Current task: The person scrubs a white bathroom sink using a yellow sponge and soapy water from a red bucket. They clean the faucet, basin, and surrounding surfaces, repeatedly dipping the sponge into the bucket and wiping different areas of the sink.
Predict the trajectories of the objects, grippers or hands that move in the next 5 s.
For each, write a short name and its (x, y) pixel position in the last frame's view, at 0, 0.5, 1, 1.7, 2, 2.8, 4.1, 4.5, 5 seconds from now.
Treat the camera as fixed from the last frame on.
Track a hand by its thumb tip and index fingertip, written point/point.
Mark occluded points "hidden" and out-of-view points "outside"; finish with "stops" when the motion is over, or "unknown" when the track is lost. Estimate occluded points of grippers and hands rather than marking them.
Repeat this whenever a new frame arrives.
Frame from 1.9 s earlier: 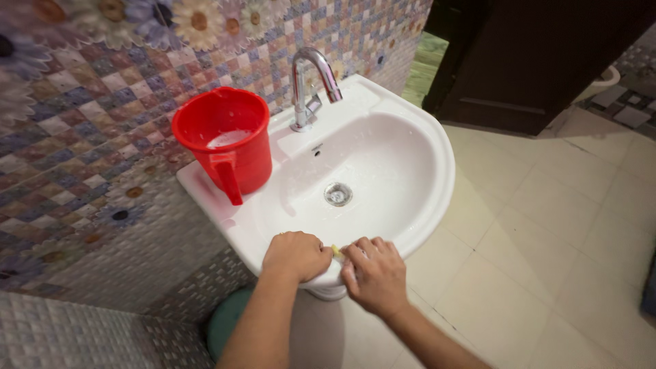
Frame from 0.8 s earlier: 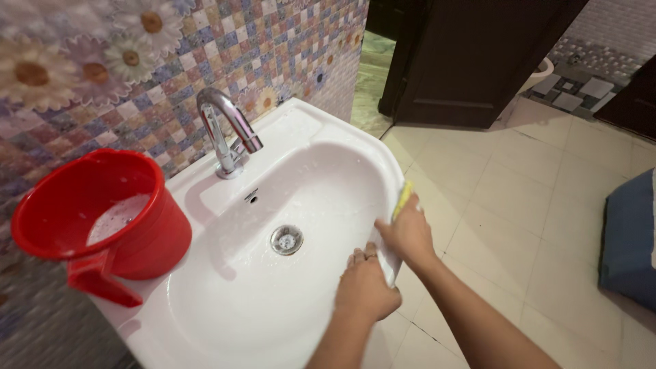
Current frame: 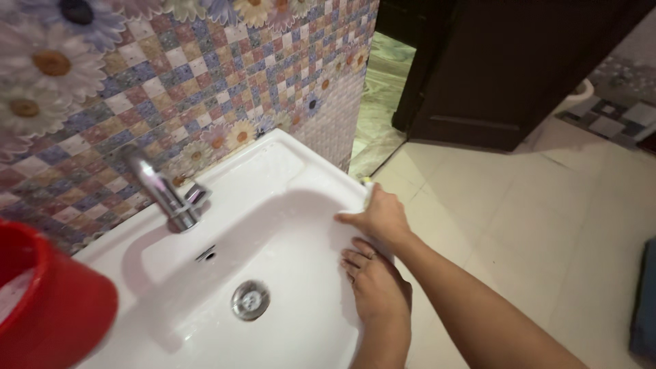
yellow sponge: (367, 186) (324, 183) (318, 180) (211, 157) (253, 128) (322, 167) (313, 161) (291, 158) hidden
left hand: (384, 269)/(350, 241) (382, 223)/(335, 209) (340, 246)/(327, 223) (270, 202)/(234, 136) (272, 202)/(239, 140) (278, 208)/(260, 159) (305, 202)/(292, 141) stops
right hand: (337, 219)/(374, 194) (326, 203)/(319, 168) (328, 194)/(322, 168) (234, 174)/(226, 151) (263, 151)/(249, 136) (327, 173)/(332, 167) (316, 149)/(309, 154) (292, 152)/(281, 174) (307, 165)/(293, 184)

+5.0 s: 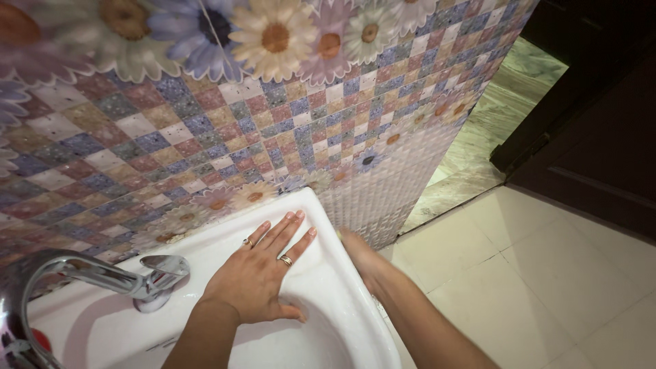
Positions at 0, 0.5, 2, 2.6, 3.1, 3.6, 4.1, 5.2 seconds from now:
yellow sponge: hidden hidden (314, 188) (318, 206) (293, 250) (247, 261) (269, 239) (229, 244)
left hand: (304, 323)/(315, 227) (302, 324)/(314, 226) (302, 325)/(291, 220) (297, 329)/(291, 228) (224, 319)/(238, 265) (206, 329)/(219, 274) (188, 318)/(220, 266) (210, 322)/(214, 280)
right hand: (339, 232)/(316, 248) (356, 267)/(334, 279) (299, 210)/(318, 198) (306, 225)/(323, 215) (279, 293)/(287, 255) (237, 308)/(241, 285) (271, 262)/(262, 242) (216, 289)/(213, 250)

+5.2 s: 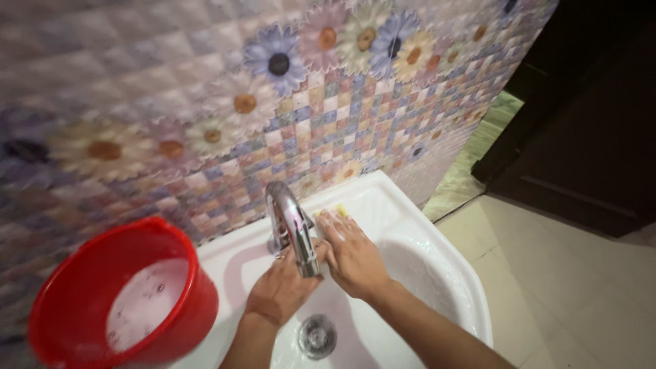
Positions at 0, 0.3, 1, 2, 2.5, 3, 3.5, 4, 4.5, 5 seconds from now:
yellow sponge: (337, 213) (382, 210) (339, 215) (354, 206) (354, 205) (360, 212) (362, 208) (335, 209) (329, 214) (324, 213)
left hand: (320, 282)/(323, 245) (300, 293)/(267, 250) (298, 298)/(270, 235) stops
right hand: (329, 250)/(324, 219) (368, 231)/(367, 207) (335, 232)/(336, 217) (335, 228)/(346, 200) (353, 237)/(349, 207) (360, 245)/(353, 216) (359, 241)/(353, 213) (335, 243)/(332, 213) (339, 248)/(327, 221) (326, 249)/(317, 229)

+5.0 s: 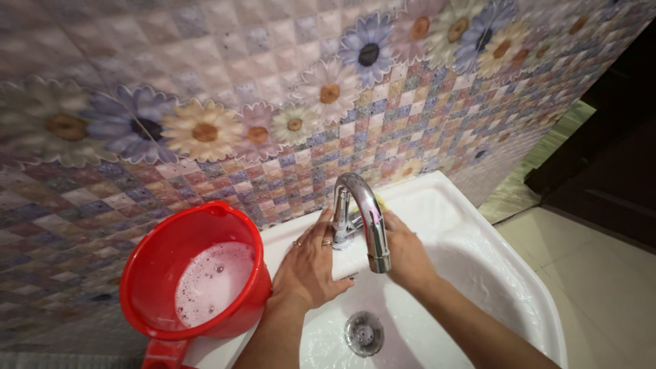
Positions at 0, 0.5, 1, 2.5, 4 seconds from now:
yellow sponge: (380, 203) (389, 197) (394, 198) (409, 225) (385, 212)
right hand: (379, 240)/(372, 218) (395, 211)/(384, 190) (402, 223)/(395, 205) (409, 253)/(398, 232) (382, 240)/(375, 224)

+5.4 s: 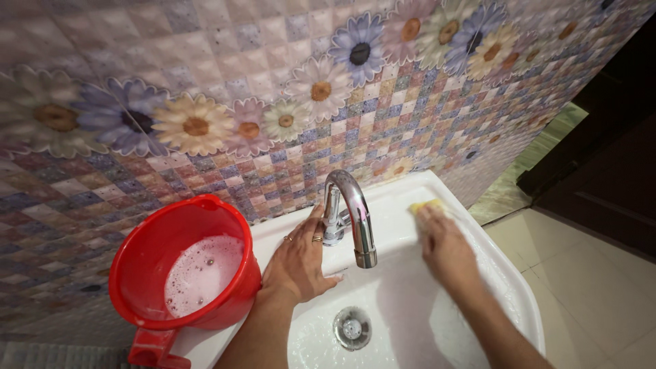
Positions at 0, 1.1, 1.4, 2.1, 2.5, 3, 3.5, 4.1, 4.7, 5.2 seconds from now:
yellow sponge: (425, 209) (411, 205) (377, 232) (428, 197) (396, 235) (349, 242) (335, 266) (327, 289) stops
left hand: (340, 280)/(320, 213) (339, 278)/(322, 207) (339, 276)/(323, 210) (344, 278)/(324, 211) (342, 279)/(323, 212) (336, 274)/(322, 220) (306, 275)/(319, 226) (299, 277)/(318, 233) (302, 279)/(322, 235) (304, 279)/(324, 237)
right hand: (417, 229)/(411, 211) (408, 236)/(403, 204) (388, 267)/(368, 245) (430, 218)/(426, 195) (403, 258)/(393, 237) (358, 276)/(350, 252) (327, 293)/(326, 272) (333, 290)/(338, 277) (336, 290)/(342, 272) (341, 287)/(343, 274)

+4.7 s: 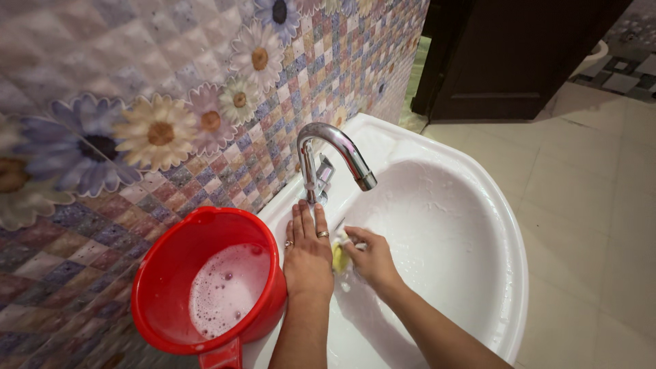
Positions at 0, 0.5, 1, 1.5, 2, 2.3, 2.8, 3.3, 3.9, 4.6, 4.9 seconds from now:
yellow sponge: (341, 255) (340, 253) (338, 251) (365, 247) (377, 219) (392, 220) (412, 181) (363, 212) (356, 209) (352, 216) (352, 224)
left hand: (315, 249)/(314, 201) (318, 247)/(317, 201) (317, 250)/(317, 201) (334, 239)/(317, 202) (335, 249)/(318, 206) (336, 240)/(321, 205) (338, 236)/(322, 204) (328, 236)/(319, 204) stops
right hand: (346, 244)/(343, 227) (348, 240)/(342, 231) (347, 238)/(337, 231) (365, 250)/(364, 242) (377, 239)/(371, 233) (400, 233)/(401, 232) (409, 201)/(414, 185) (366, 209)/(372, 193) (360, 215)/(362, 200) (351, 222)/(357, 214) (350, 224)/(356, 216)

